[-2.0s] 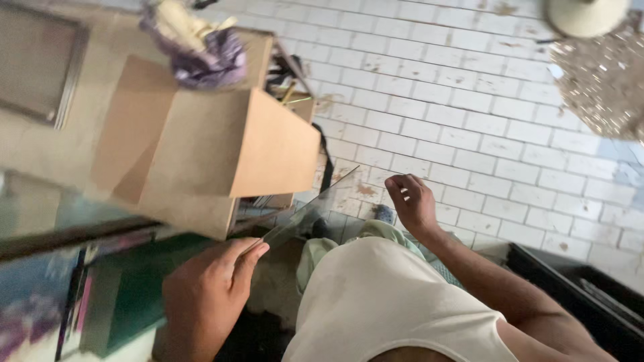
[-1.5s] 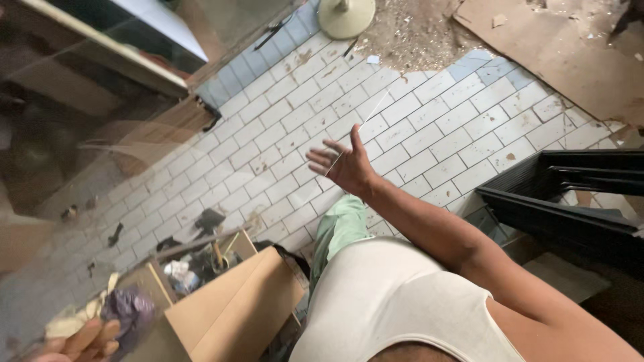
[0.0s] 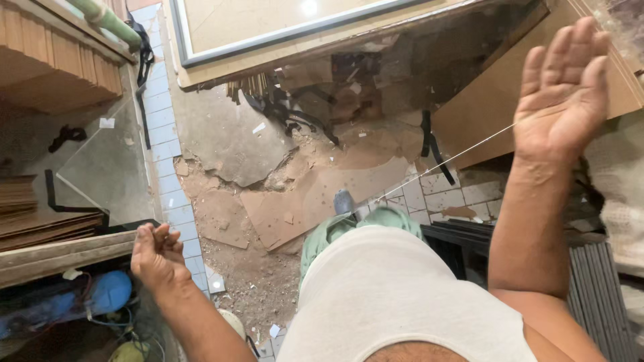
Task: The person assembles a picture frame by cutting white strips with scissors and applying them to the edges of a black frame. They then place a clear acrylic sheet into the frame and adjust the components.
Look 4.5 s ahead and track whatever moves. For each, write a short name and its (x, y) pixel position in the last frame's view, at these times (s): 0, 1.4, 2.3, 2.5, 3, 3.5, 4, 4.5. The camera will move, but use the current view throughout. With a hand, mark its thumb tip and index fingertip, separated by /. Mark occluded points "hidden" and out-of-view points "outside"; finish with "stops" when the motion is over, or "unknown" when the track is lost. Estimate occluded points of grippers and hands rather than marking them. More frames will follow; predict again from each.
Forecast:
clear acrylic sheet: (322, 126) outside outside outside outside outside outside outside
black picture frame: (282, 20) (282, 20) (282, 20) (282, 20) (311, 15) (310, 27) (313, 25) (316, 20)
left hand: (138, 231)/(149, 231) outside (192, 10)/outside (196, 18)/(176, 1) (185, 47)/(169, 32) (184, 78)/(179, 80) (193, 83)/(177, 70) (199, 62)/(179, 65)
right hand: (603, 56)/(604, 39) outside outside outside outside outside (424, 3)/outside (420, 1)/outside

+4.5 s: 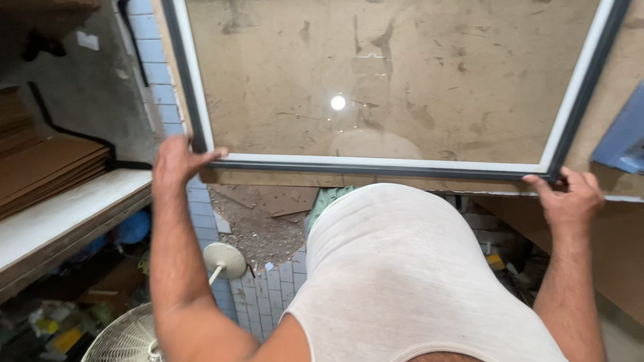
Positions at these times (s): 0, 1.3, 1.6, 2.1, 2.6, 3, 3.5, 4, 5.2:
clear acrylic sheet: (387, 70) (391, 73) (379, 79) (373, 74) (371, 75) (376, 85) (385, 86) stops
black picture frame: (387, 70) (387, 71) (372, 77) (368, 72) (368, 74) (374, 84) (383, 85) (390, 89) (390, 89)
left hand: (226, 158)/(199, 145) (221, 59)/(182, 53) (209, 80)/(191, 60) (209, 81)/(190, 64) (211, 87)/(191, 69) (242, 173)/(198, 147) (232, 172)/(196, 148) (308, 190)/(269, 197) (575, 223)/(573, 196)
right hand: (526, 172)/(555, 167) (553, 164)/(584, 136) (555, 136)/(587, 111) (533, 137)/(572, 114) (533, 140)/(579, 117) (535, 187)/(581, 166) (539, 183)/(562, 173) outside outside

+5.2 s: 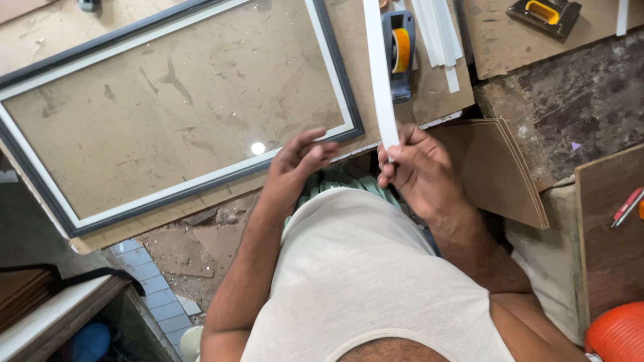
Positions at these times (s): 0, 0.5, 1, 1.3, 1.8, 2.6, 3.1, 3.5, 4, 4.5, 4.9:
white strip: (379, 70) (319, 135) (177, 176) (198, 177) (210, 176) stops
white strip: hidden hidden hidden hidden hidden hidden (451, 29) outside (190, 53) (144, 65) (159, 39)
left hand: (318, 151)/(322, 133) (244, 96)/(243, 79) (85, 188)/(79, 186) (107, 205)/(29, 236) (114, 224)/(75, 225) (84, 235)/(60, 226) (92, 234)/(31, 223) (67, 213)/outside (144, 37)/(166, 26) (4, 84)/(23, 90) (33, 69)/(39, 96)
right hand: (397, 148)/(397, 146) (417, 164)/(419, 154) (330, 115)/(335, 113) (333, 122)/(344, 111) (344, 124)/(353, 110) (368, 143)/(377, 125) (448, 43)/(464, 42) (454, 34)/(458, 39) (249, 90)/(255, 87) outside outside

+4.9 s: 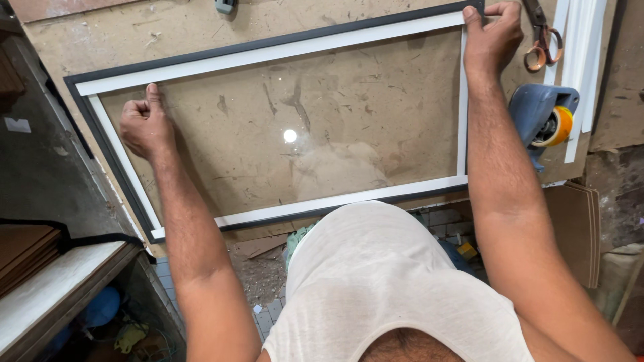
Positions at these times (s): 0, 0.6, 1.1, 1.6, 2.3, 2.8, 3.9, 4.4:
white strip: (277, 52) (279, 51) (295, 52) stops
white strip: hidden hidden hidden (598, 77) (625, 184) (609, 147) (507, 193) (487, 210)
left hand: (152, 76)/(152, 106) (191, 102)/(140, 87) (301, 163)/(279, 148) (343, 171)/(321, 160) (614, 137)/(625, 138) (427, 149)/(418, 128) (524, 211)/(534, 181) (510, 229)/(529, 207)
right hand: outside outside (589, 144)/(590, 156) (577, 129)/(590, 128) outside outside (568, 276)/(570, 252) (568, 287)/(568, 262)

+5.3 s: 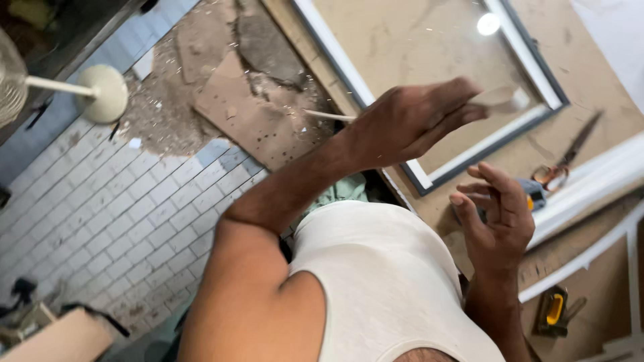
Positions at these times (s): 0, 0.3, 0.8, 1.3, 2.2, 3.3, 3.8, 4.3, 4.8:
white strip: (483, 101) (466, 175) (441, 176) (370, 136) (214, 106) (164, 90) (294, 89) (507, 95) (512, 134)
white strip: hidden hidden hidden hidden hidden hidden (301, 100) (490, 81) (475, 87)
orange-handled scissors: (563, 161) (563, 161) (582, 153) (570, 160) (292, 143) (267, 101) (558, 158) (594, 159) (594, 159)
left hand: (468, 116)/(476, 94) (470, 183)/(458, 175) (447, 183)/(430, 185) (375, 136)/(363, 148) (231, 99)/(241, 104) (160, 97)/(178, 99) (296, 34)/(313, 28) (478, 125)/(481, 119) (468, 108)/(475, 86)
right hand: (454, 195)/(484, 166) (469, 187)/(492, 174) (579, 162)/(577, 171) (551, 163)/(558, 165) (274, 190)/(302, 169) (268, 144)/(289, 148) (534, 160)/(546, 175) (463, 157)/(467, 154) (472, 160)/(469, 164)

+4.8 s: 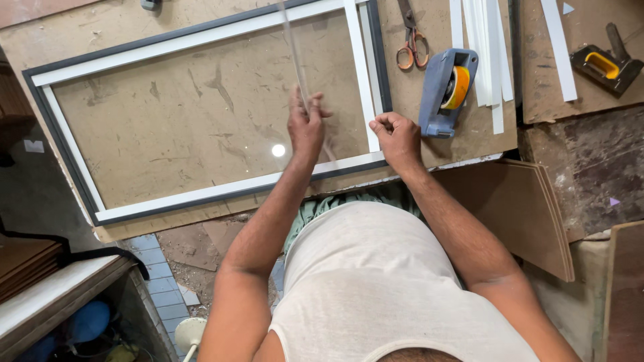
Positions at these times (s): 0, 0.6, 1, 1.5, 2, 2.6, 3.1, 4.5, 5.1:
white strip: (360, 70) (377, 77) (379, 86) (381, 90) (379, 90) (379, 87) stops
white strip: (302, 80) (307, 82) (302, 93) stops
piece of clear tape: hidden hidden hidden hidden (448, 136) (429, 159) (388, 161) hidden hidden
left hand: (317, 101)/(300, 83) (320, 108)/(314, 79) (374, 130)/(386, 105) (377, 141)/(386, 108) (377, 145)/(386, 107) (376, 159)/(384, 108) (375, 159)/(385, 106) (375, 159)/(384, 106) (383, 140)/(386, 105)
right hand: (370, 120)/(374, 121) (386, 131)/(399, 128) (402, 131)/(412, 132) (445, 117)/(444, 126) (449, 132)/(441, 140) (424, 154)/(425, 156) (386, 154)/(399, 146) (450, 115)/(445, 122) (442, 130)/(442, 135)

